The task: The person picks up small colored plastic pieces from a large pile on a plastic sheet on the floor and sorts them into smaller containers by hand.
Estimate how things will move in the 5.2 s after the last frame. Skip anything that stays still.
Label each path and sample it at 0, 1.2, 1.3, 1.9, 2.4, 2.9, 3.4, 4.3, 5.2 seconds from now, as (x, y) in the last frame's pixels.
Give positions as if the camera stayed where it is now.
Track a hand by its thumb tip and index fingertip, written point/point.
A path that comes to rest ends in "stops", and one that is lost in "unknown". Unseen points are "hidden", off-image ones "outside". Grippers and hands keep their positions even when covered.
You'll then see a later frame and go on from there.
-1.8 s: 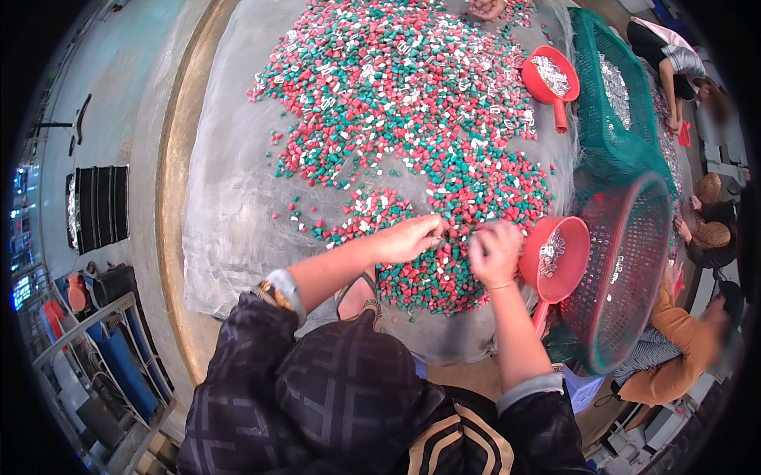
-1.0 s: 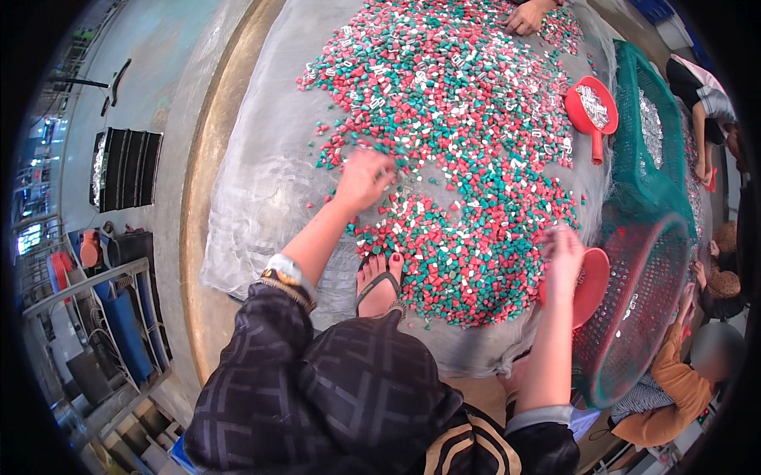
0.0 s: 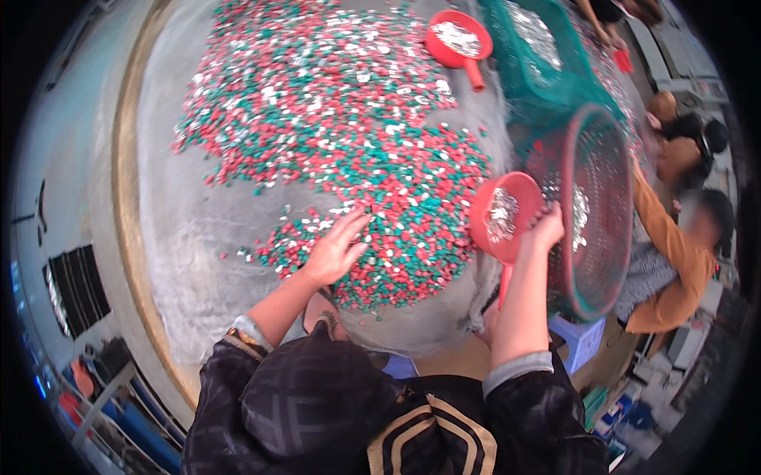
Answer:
left hand: (366, 247)/(368, 218) (419, 131)/(425, 121) (448, 111)/(453, 103) (325, 168)/(326, 156) (429, 73)/(435, 63) (316, 147)/(321, 134) (399, 96)/(401, 88) (376, 110)/(374, 110) (413, 45)/(407, 42)
right hand: (558, 201)/(548, 209) (390, 189)/(397, 172) (387, 186)/(396, 173) (389, 185)/(396, 172) (392, 183)/(400, 174) (391, 183)/(397, 170) (392, 181)/(397, 169) (389, 121)/(393, 107) (601, 148)/(596, 148)

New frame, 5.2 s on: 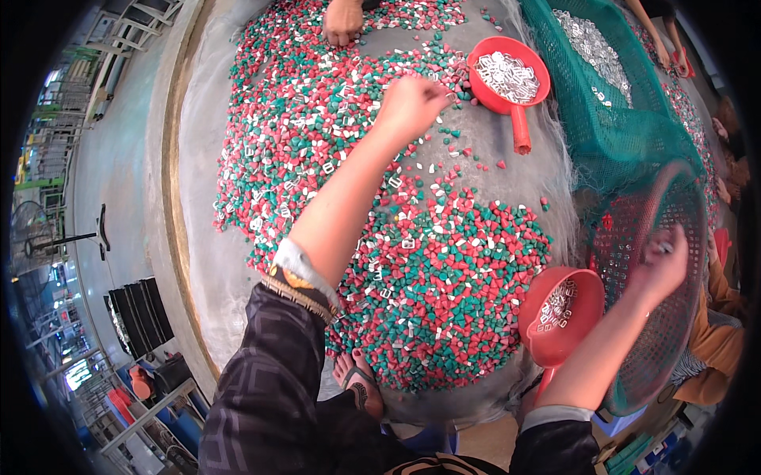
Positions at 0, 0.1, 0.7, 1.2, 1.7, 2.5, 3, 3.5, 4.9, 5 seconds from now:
handful of silver metal buckles: hidden hidden hidden hidden hidden (496, 199) (471, 196) (445, 194) (487, 206) (474, 215)
small bunch of silver buckles: hidden hidden hidden hidden hidden hidden hidden (411, 187) (397, 180) (392, 176)
left hand: (447, 102)/(440, 96) (495, 67)/(491, 58) (440, 136)/(438, 129) (481, 154)/(474, 150) (435, 154)/(437, 144) (432, 165)/(432, 157) (412, 195)/(409, 189) (405, 181)/(407, 181) (382, 140)/(409, 157) (385, 145)/(405, 159)
right hand: (677, 228)/(671, 227) (694, 259)/(692, 251) (649, 213)/(654, 209) (498, 160)/(485, 163) (445, 180)/(450, 173) (503, 176)/(496, 179) (429, 204)/(431, 193) (455, 187)/(453, 189) (483, 165)/(464, 171) (475, 172)/(453, 180)

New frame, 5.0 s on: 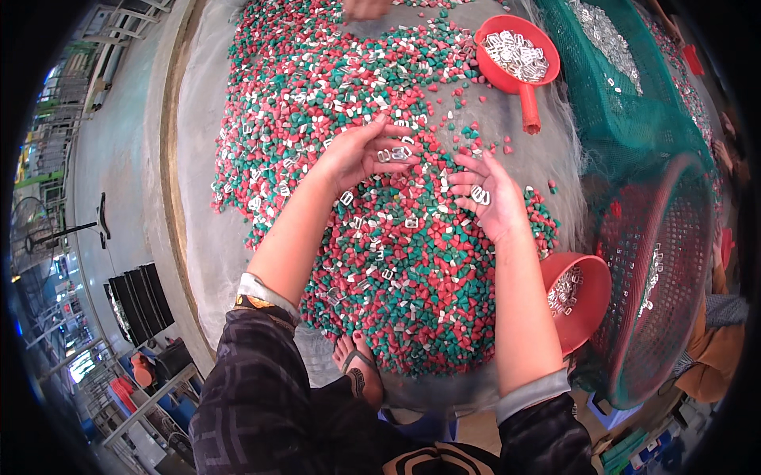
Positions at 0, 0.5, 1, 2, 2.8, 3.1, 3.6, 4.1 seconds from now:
handful of silver metal buckles: (480, 195) (461, 221) (454, 224) (469, 213) (460, 198) (467, 201) stops
left hand: (388, 121)/(408, 136) (414, 219)/(409, 209) (421, 190)/(413, 186) (403, 147)/(399, 139) (420, 144)/(417, 137) (414, 128)/(418, 123) (426, 111)/(421, 105) (437, 114)/(433, 110)
right hand: (482, 151)/(459, 158) (473, 176)/(438, 188) (453, 183)/(433, 191) (467, 178)/(452, 181) (482, 165)/(452, 167) (481, 168)/(456, 172) (487, 173)/(464, 176) (483, 175)/(460, 176)

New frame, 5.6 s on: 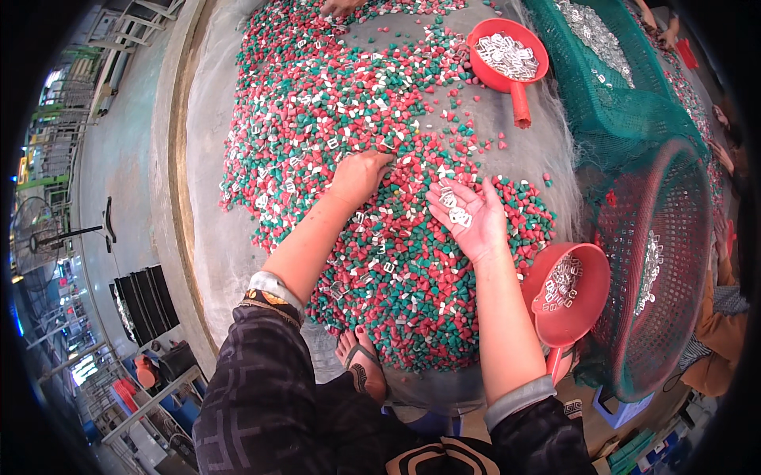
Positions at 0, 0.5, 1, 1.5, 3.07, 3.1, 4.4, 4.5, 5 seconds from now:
round red mesh basket: (650, 268) (650, 268) (650, 268) (651, 270) (649, 291) stops
handful of silver metal buckles: (455, 209) (544, 207) hidden hidden hidden hidden hidden hidden hidden
small bunch of silver buckles: hidden hidden hidden hidden (339, 188) (340, 198) hidden hidden (350, 275)
left hand: (386, 169)/(389, 160) (386, 167)/(389, 159) (380, 175)/(381, 166) (465, 56)/(465, 57) (336, 186)/(341, 176) (335, 189)/(341, 178) (377, 209)/(378, 209) (376, 214)/(376, 212) (354, 284)/(355, 277)
right hand: (486, 176)/(444, 181) (566, 169)/(536, 171) (675, 206)/(679, 201) (639, 194)/(643, 188) (426, 275)/(425, 268) (422, 280)/(420, 273) (411, 269)/(412, 259) (409, 274)/(410, 266) (406, 262)/(413, 258)

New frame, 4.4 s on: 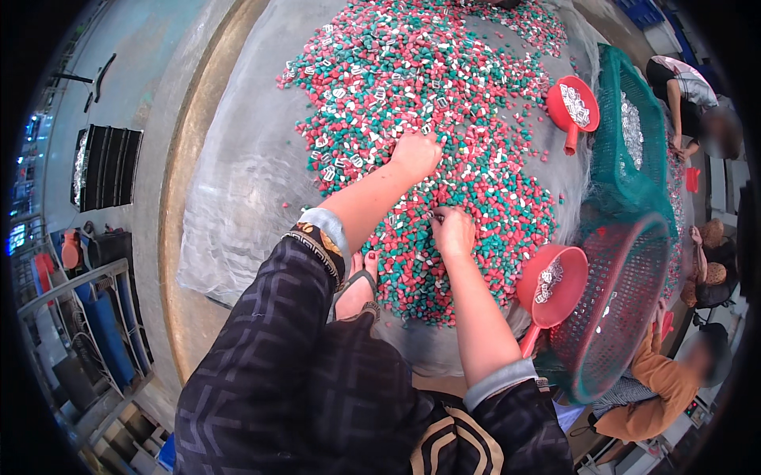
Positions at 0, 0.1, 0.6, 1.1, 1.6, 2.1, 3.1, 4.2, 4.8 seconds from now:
handful of silver metal buckles: hidden hidden hidden (423, 239) hidden hidden (404, 238) hidden (419, 246)
small bunch of silver buckles: hidden hidden (391, 197) (368, 205) (346, 212) (325, 220) (318, 196) (334, 223) (323, 207)
left hand: (429, 156)/(427, 156) (426, 159)/(424, 158) (393, 206)/(393, 201) (391, 218)/(392, 209) (380, 228)/(377, 225) (332, 226)/(329, 216) (336, 193)/(334, 191) (348, 234)/(345, 224) (333, 214)/(333, 209)
right hand: (434, 219)/(436, 211) (429, 223)/(432, 216) (436, 210)/(440, 210) (435, 235)/(429, 231) (403, 232)/(404, 234) (408, 229)/(408, 234) (431, 205)/(400, 216) (396, 228)/(382, 231) (420, 225)/(404, 233)

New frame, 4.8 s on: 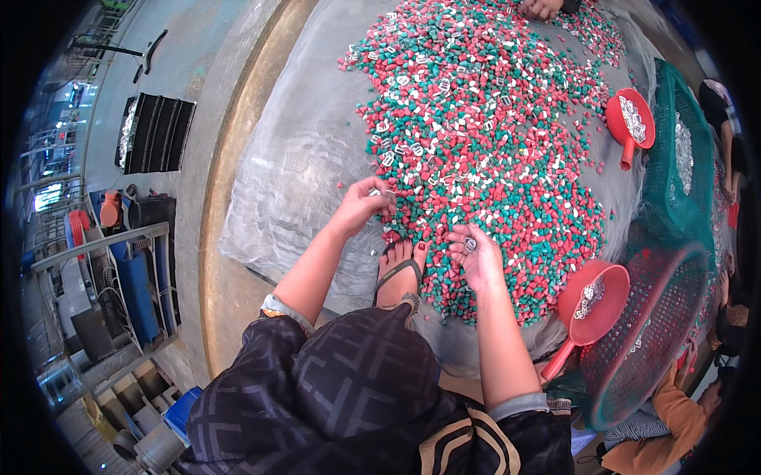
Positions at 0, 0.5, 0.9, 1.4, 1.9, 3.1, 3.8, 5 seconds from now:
handful of silver metal buckles: (470, 243) (473, 242) (475, 241) (473, 242) (474, 241) hidden (596, 284) (651, 312)
small bunch of silver buckles: (378, 192) hidden hidden hidden (379, 155) (431, 207) (474, 193) hidden
left hand: (388, 200)/(388, 195) (387, 162)/(381, 155) (381, 141)/(377, 141) (381, 149)/(381, 145) (377, 153)/(376, 152) (426, 202)/(426, 203) (490, 181)/(492, 185) (583, 148)/(575, 123)
right hand: (473, 222)/(457, 229) (475, 222)/(461, 226) (477, 221)/(464, 225) (475, 223)/(462, 227) (477, 223)/(461, 227) (443, 220)/(441, 217) (610, 291)/(609, 280) (652, 308)/(657, 320)

